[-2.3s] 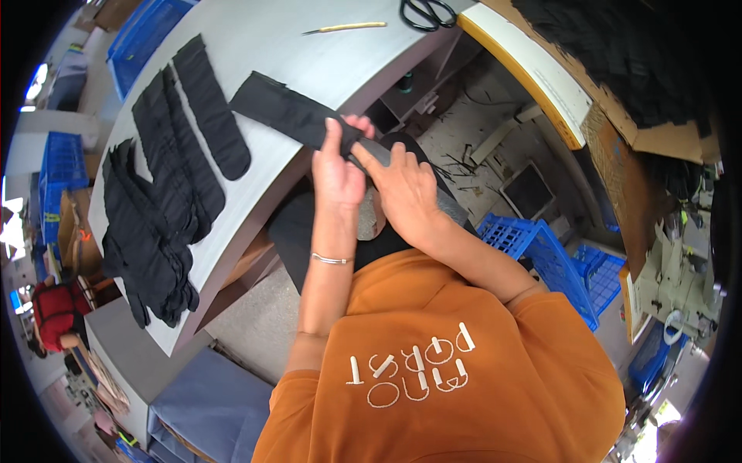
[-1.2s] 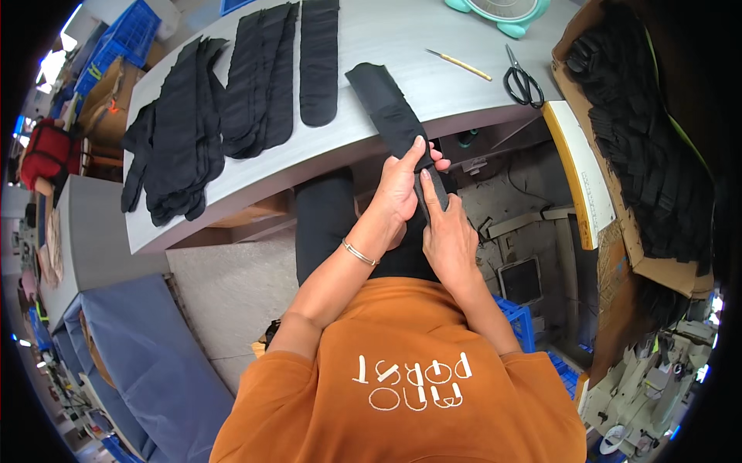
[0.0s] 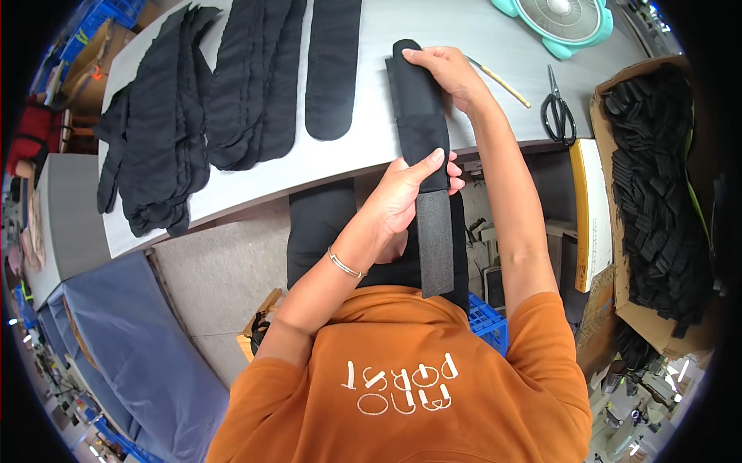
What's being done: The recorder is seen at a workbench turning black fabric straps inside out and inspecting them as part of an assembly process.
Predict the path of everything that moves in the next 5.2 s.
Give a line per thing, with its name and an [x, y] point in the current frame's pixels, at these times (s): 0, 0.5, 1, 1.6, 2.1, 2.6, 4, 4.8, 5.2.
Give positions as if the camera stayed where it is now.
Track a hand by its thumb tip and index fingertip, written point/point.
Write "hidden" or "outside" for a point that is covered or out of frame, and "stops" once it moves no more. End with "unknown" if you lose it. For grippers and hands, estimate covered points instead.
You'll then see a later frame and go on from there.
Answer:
black fabric strap with gray foam insert: [427, 156] [424, 167] [432, 168] [422, 175] [416, 187] [413, 183] [438, 167] [416, 191] [409, 183]
left hand: [442, 149]/[451, 159] [428, 178]/[451, 187] [415, 144]/[453, 160] [437, 165]/[447, 162] [412, 148]/[431, 153] [417, 162]/[435, 166] [453, 198]/[460, 203] [400, 146]/[413, 138] [425, 186]/[434, 181]
right hand: [405, 53]/[407, 72] [412, 54]/[418, 69] [409, 50]/[415, 69] [434, 201]/[470, 159] [428, 242]/[446, 198] [425, 239]/[435, 201] [434, 242]/[441, 233] [441, 270]/[440, 247] [425, 264]/[430, 251]

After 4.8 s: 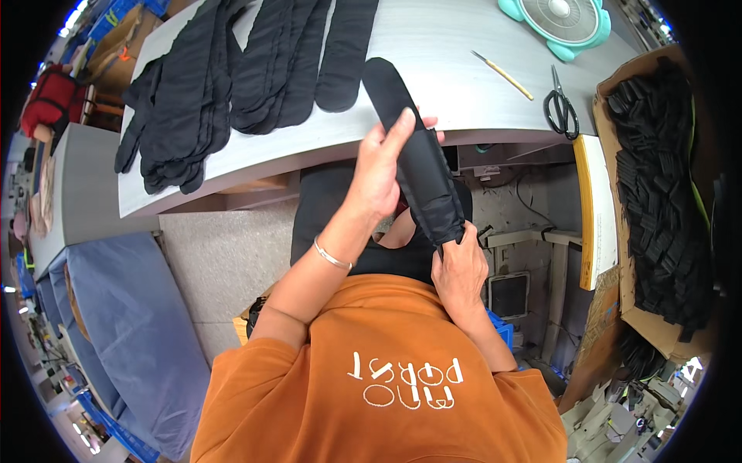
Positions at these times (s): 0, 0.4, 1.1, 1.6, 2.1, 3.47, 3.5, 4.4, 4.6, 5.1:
black fabric strap with gray foam insert: [422, 164] [416, 158] [409, 183] [446, 203] [449, 194] [445, 208] [446, 207] [434, 198] [426, 189] [426, 199]
awl with wooden handle: [504, 74] [504, 74] [504, 74] [504, 74] [504, 74] [504, 74] [504, 74] [504, 74] [502, 74] [482, 165]
left hand: [407, 113]/[421, 113] [430, 154]/[439, 155] [378, 93]/[388, 95] [446, 144]/[441, 129] [438, 134]/[440, 134] [438, 149]/[443, 142] [439, 149]/[443, 143] [423, 129]/[435, 130] [417, 124]/[423, 127] [420, 129]/[427, 134]
right hand: [444, 252]/[444, 225] [429, 245]/[434, 232] [426, 274]/[436, 249] [473, 142]/[464, 135] [452, 162]/[457, 161] [452, 177]/[455, 175] [451, 178]/[454, 176] [502, 75]/[514, 67] [497, 71]/[503, 70] [471, 160]/[470, 131]

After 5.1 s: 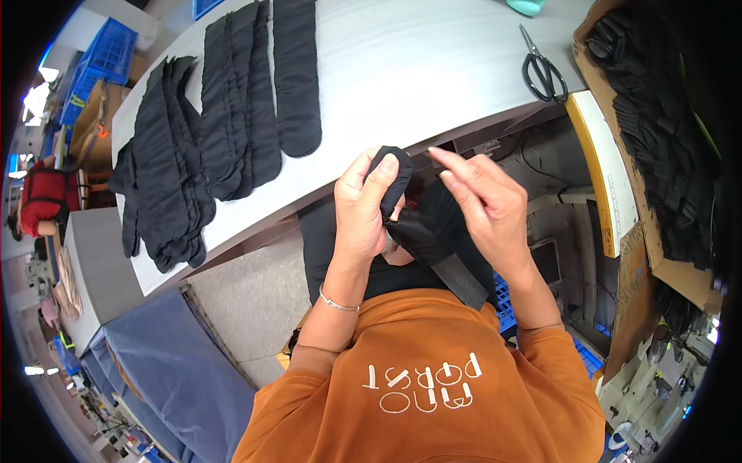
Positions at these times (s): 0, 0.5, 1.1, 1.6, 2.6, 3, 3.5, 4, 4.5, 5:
black fabric strap with gray foam insert: [415, 230] [408, 254] [405, 250] [418, 228] [404, 155] [400, 139] [395, 144] stops
awl with wooden handle: [466, 178] [453, 201] [460, 200] [444, 147] [408, 62] [477, 179] [442, 199] [454, 198] [480, 56] [476, 63]
left hand: [390, 158]/[399, 159] [389, 181]/[401, 178] [386, 181]/[392, 183] [409, 163]/[410, 147] [400, 95]/[416, 104] [352, 58]/[370, 62] [359, 63]/[374, 68] [360, 59]/[377, 69] [367, 64]/[385, 72] [377, 74]/[395, 85]
right hand: [453, 175]/[442, 146] [446, 209]/[427, 183] [438, 195]/[432, 188] [417, 148]/[421, 154] [381, 67]/[387, 69] [448, 180]/[447, 174] [426, 179]/[421, 170] [441, 182]/[433, 174] [452, 45]/[462, 35] [362, 42]/[367, 55]

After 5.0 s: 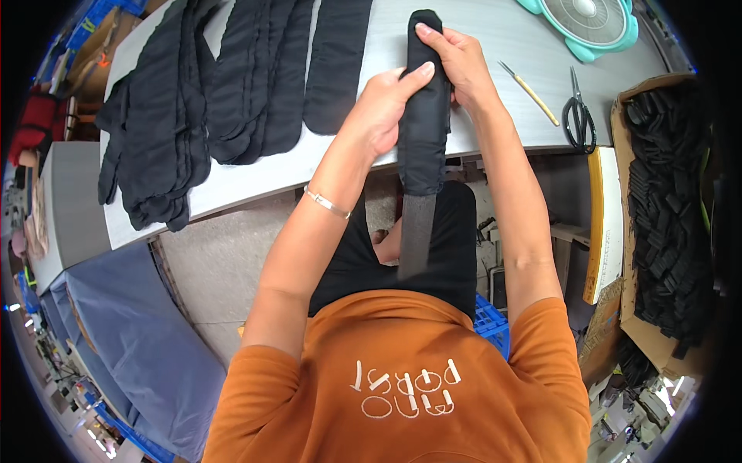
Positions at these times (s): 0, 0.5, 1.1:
black fabric strap with gray foam insert: [423, 141] [419, 166] [419, 170]
left hand: [431, 71]/[442, 87] [438, 189]/[445, 192] [436, 192]/[444, 195]
right hand: [419, 31]/[418, 46] [407, 38]/[421, 58] [404, 36]/[414, 45]

